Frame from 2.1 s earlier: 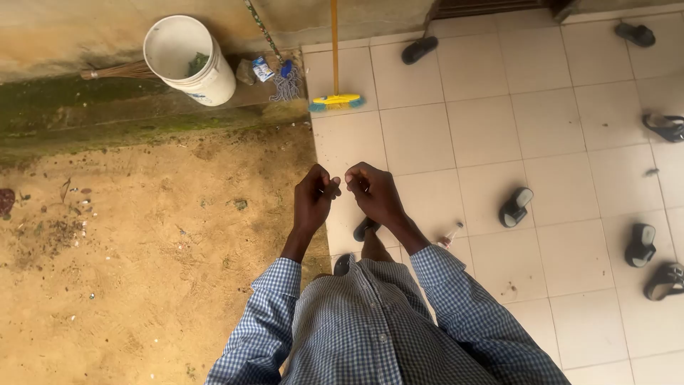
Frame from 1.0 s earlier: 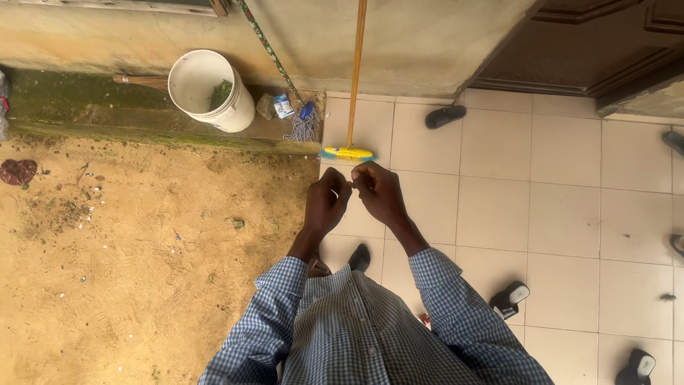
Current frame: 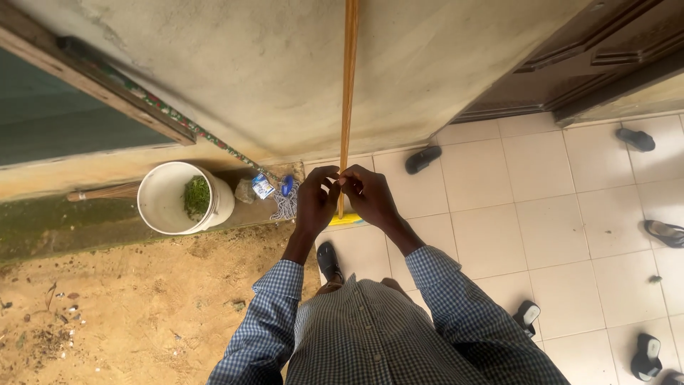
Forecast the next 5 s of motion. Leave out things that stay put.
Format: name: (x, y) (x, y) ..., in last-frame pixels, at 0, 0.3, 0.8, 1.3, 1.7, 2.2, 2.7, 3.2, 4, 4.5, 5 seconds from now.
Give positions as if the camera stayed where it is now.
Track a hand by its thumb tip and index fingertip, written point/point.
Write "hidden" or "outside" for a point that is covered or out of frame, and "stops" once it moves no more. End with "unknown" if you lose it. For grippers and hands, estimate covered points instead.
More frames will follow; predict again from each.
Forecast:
yellow broom with wooden handle: (346, 118) (346, 118) (346, 118) (356, 108) (363, 135) (349, 188) (346, 211) (380, 190) (408, 169) (428, 169) (412, 152)
left hand: (342, 181)/(336, 170) (345, 156)/(339, 136) (360, 101)/(328, 77) (364, 122)/(360, 123) (371, 146)/(366, 137) (368, 192)/(363, 173) (351, 211)/(354, 199) (376, 195)/(378, 188) (394, 177)/(394, 173) (421, 178)/(420, 169) (398, 159)/(397, 148)
right hand: (342, 181)/(344, 178) (352, 153)/(353, 151) (356, 87)/(359, 62) (345, 82)/(343, 82) (349, 100)/(341, 100) (337, 174)/(333, 180) (361, 199)/(351, 211) (416, 152)/(411, 178) (481, 115)/(480, 146) (449, 123)/(459, 146) (497, 85)/(482, 96)

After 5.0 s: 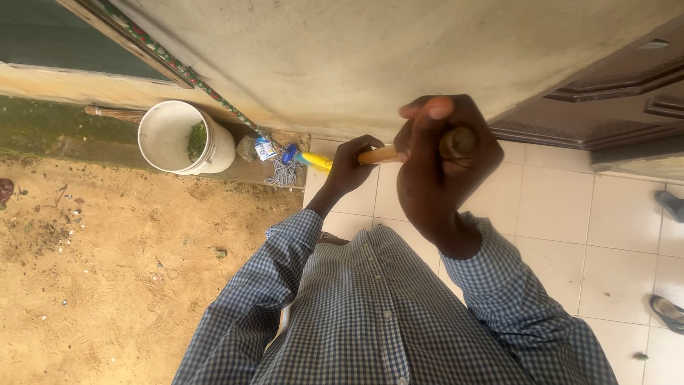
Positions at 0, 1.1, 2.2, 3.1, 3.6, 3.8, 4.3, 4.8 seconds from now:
yellow broom with wooden handle: (372, 157) (341, 166) (409, 163) (401, 190) (369, 222) (333, 230) (326, 259) (343, 249)
left hand: (378, 160)/(380, 148) (360, 172)/(364, 165) (414, 174)/(416, 160) (398, 210)/(397, 200) (385, 232)/(383, 226) (344, 228)/(349, 226) (347, 253)/(345, 250) (362, 237)/(368, 230)
right hand: (429, 109)/(414, 117) (318, 130)/(337, 162) (428, 142)/(428, 144) (431, 184)/(432, 185) (368, 238)/(385, 237) (346, 245)/(359, 249) (258, 277)/(289, 297) (355, 285)/(367, 281)

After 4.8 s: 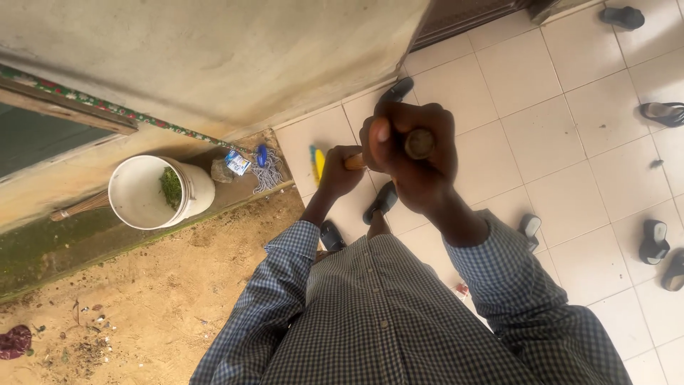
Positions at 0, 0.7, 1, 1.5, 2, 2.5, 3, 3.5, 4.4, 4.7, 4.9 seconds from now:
yellow broom with wooden handle: (355, 161) (465, 74) (456, 50) (485, 34) (501, 20) (485, 6) (440, 14) (476, 93) (495, 134) (474, 149) (461, 157)
black slide sandal: (395, 93) (395, 93) (395, 93) outside outside outside (408, 87) stops
left hand: (365, 162)/(368, 153) (446, 106)/(451, 105) (422, 87)/(430, 83) (454, 82)/(453, 79) (457, 69)/(464, 67) (465, 72)/(459, 72) (444, 78)/(435, 79) (461, 141)/(451, 135) (452, 182)/(451, 180) (430, 180)/(427, 179) (410, 187)/(410, 185)
right hand: (382, 133)/(390, 128) outside/(546, 23) outside outside outside outside outside outside/(534, 32) (636, 59)/(578, 94) (624, 105)/(547, 120) (611, 107)/(531, 122)

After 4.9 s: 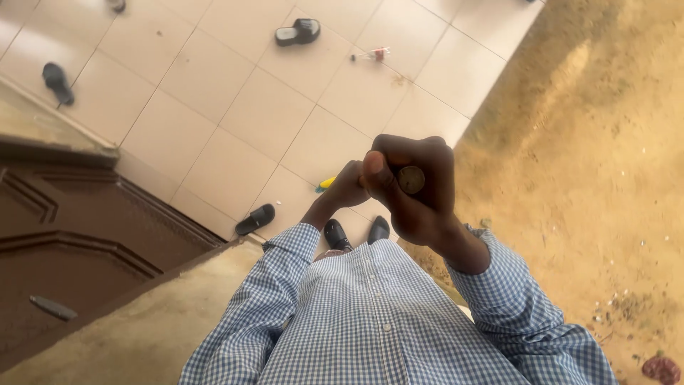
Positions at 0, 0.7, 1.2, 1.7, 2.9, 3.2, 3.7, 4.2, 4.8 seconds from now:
yellow broom with wooden handle: (364, 180) (485, 217) (482, 232) (449, 213) (403, 184) (402, 176) (418, 198) (355, 189) (409, 188)
left hand: (379, 183)/(377, 183) (469, 226)/(474, 220) (463, 242)/(460, 238) (446, 226)/(443, 226) (407, 206)/(398, 200) (394, 186)/(392, 186) (421, 206)/(419, 206) (361, 196)/(363, 196) (414, 199)/(417, 201)
right hand: (368, 159)/(380, 188) (607, 220)/(568, 248) (591, 222)/(549, 251) (506, 183)/(473, 207) (452, 160)/(428, 188) (472, 151)/(447, 184) (469, 168)/(455, 203) (393, 169)/(381, 200) (450, 163)/(431, 194)

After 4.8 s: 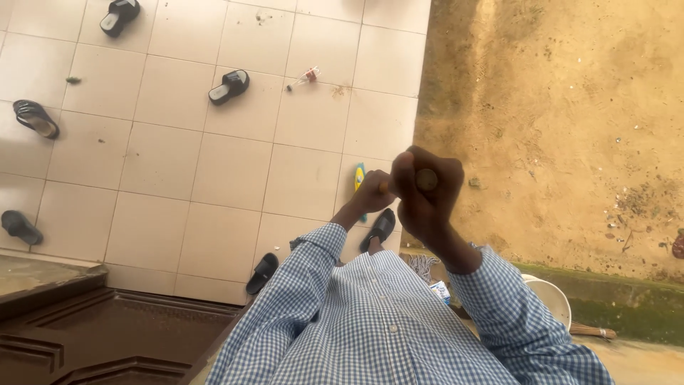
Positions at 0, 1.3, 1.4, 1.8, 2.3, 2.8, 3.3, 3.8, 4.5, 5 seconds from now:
yellow broom with wooden handle: (385, 186) (469, 122) (479, 116) (454, 113) (409, 93) (375, 92) (410, 85) (473, 86) (523, 77) (503, 57)
left hand: (396, 192)/(399, 192) (447, 144)/(445, 145) (453, 140)/(457, 143) (442, 137)/(443, 141) (408, 125)/(407, 122) (384, 122)/(382, 120) (408, 121)/(408, 119) (450, 122)/(448, 120) (496, 117)/(489, 114) (463, 95)/(464, 94)
right hand: (404, 153)/(401, 186) (580, 39)/(558, 81) (607, 18)/(576, 59) (531, 26)/(505, 72) outside/(455, 42) outside/(394, 44) outside/(452, 45) outside/(551, 42) outside/(611, 30) outside/(600, 16)

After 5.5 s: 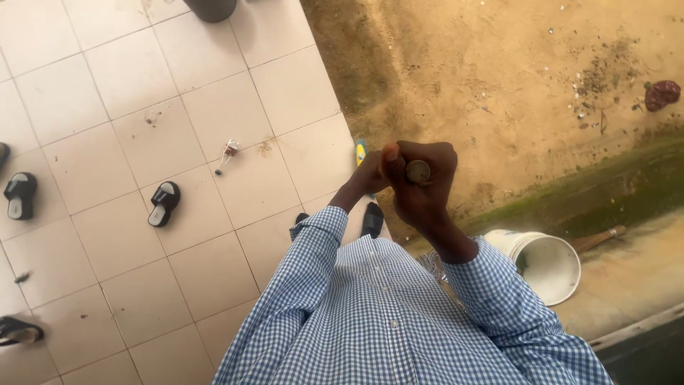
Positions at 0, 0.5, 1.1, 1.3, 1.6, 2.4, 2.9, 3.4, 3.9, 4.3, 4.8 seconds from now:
yellow broom with wooden handle: (385, 167) (305, 168) (257, 172) (240, 173) (247, 166) (331, 100) (366, 73) (342, 53) (287, 56) (202, 76) (224, 61)
left hand: (406, 172)/(401, 164) (331, 169)/(328, 169) (300, 173)/(298, 169) (279, 175)/(276, 173) (294, 166)/(292, 166) (340, 123)/(342, 120) (363, 105)/(364, 103) (346, 87)/(350, 82) (319, 86)/(320, 83) (255, 95)/(248, 101) (282, 87)/(282, 86)
right hand: (387, 147)/(394, 179) (287, 138)/(306, 180) (203, 143)/(237, 180) (179, 136)/(216, 176) (162, 146)/(213, 180) (365, 14)/(361, 21) outside/(410, 30) outside outside/(267, 10) outside/(142, 32) outside/(147, 8)

